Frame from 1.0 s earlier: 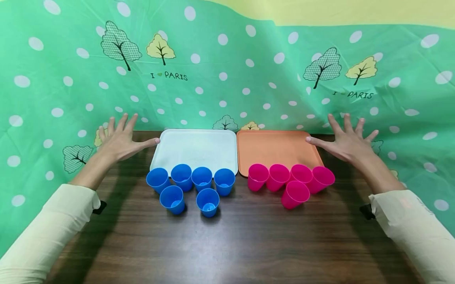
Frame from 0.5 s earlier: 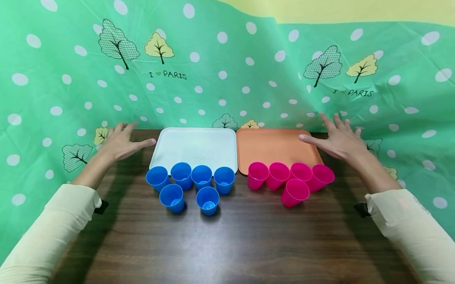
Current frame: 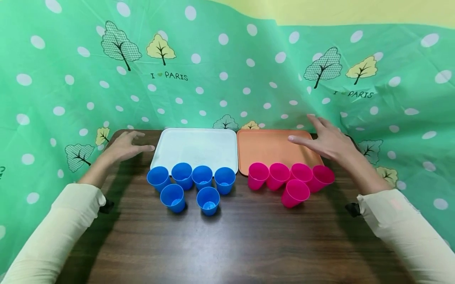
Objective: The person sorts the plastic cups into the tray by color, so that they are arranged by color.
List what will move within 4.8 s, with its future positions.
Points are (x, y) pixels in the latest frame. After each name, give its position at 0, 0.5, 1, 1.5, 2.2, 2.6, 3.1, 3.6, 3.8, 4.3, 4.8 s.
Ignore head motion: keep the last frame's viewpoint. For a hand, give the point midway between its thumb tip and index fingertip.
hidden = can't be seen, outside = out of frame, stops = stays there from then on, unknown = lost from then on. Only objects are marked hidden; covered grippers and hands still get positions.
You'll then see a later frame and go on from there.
blue plastic cup: (225, 181) (225, 181) (225, 181) (225, 181) (225, 181) (225, 181) (225, 181) (225, 180) (226, 181) (226, 178) (225, 162)
left hand: (153, 141) (160, 146) (166, 154) stops
right hand: (309, 125) (298, 126) (286, 128) (271, 138) (253, 154) (241, 164) (231, 176) (228, 180) (228, 181) (229, 178) (228, 162)

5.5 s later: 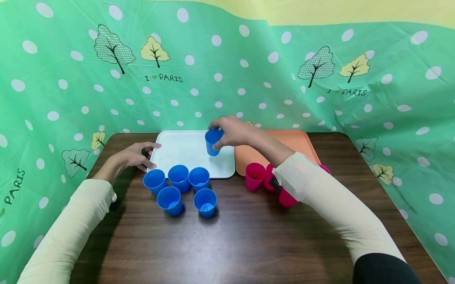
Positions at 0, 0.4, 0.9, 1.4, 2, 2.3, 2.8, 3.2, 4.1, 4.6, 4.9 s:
blue plastic cup: (213, 142) (209, 137) (203, 133) stops
right hand: (217, 139) (214, 133) (207, 127) (204, 125) (204, 127) (204, 124) (204, 121) (203, 129) (198, 169) (196, 176) (197, 178)

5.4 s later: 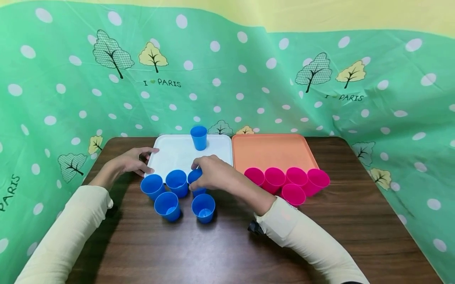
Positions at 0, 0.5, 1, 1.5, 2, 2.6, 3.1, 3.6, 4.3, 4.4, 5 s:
blue plastic cup: (197, 181) (201, 169) (210, 153) (216, 146) (215, 140) (214, 137) stops
right hand: (197, 179) (202, 162) (213, 147) (219, 142) (219, 134) (218, 130) (221, 127) (220, 136) (206, 171) (204, 177) (202, 200)

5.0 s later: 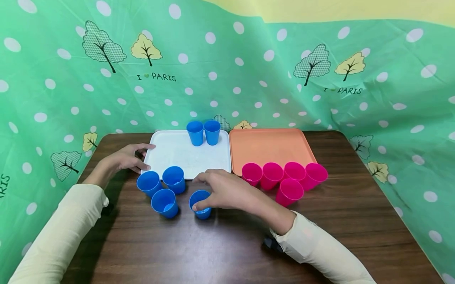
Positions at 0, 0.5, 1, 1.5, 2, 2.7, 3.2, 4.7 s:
blue plastic cup: (200, 204) (201, 203) (201, 203) (198, 198) (198, 170) (198, 152) (195, 148) (194, 146)
right hand: (199, 197) (202, 205) (202, 206) (199, 201) (200, 167) (200, 145) (196, 141) (190, 150)

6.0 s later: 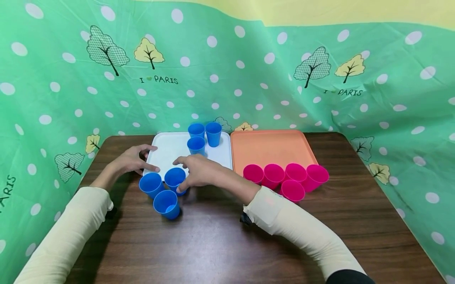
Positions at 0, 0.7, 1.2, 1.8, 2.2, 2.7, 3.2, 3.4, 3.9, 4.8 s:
blue plastic cup: (176, 181) (176, 181) (182, 180) (186, 176) (194, 168) (209, 159) (215, 153) (214, 151) stops
right hand: (181, 177) (179, 179) (184, 177) (190, 172) (198, 163) (214, 155) (221, 148) (220, 147) (220, 144) (224, 144)

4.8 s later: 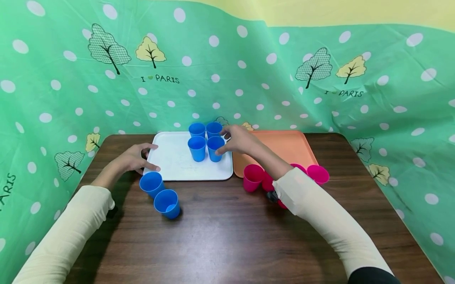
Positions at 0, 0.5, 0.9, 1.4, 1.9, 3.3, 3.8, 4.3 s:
right hand: (224, 144) (229, 145) (225, 149) (210, 159) (193, 171) (167, 196) (165, 200) (165, 203)

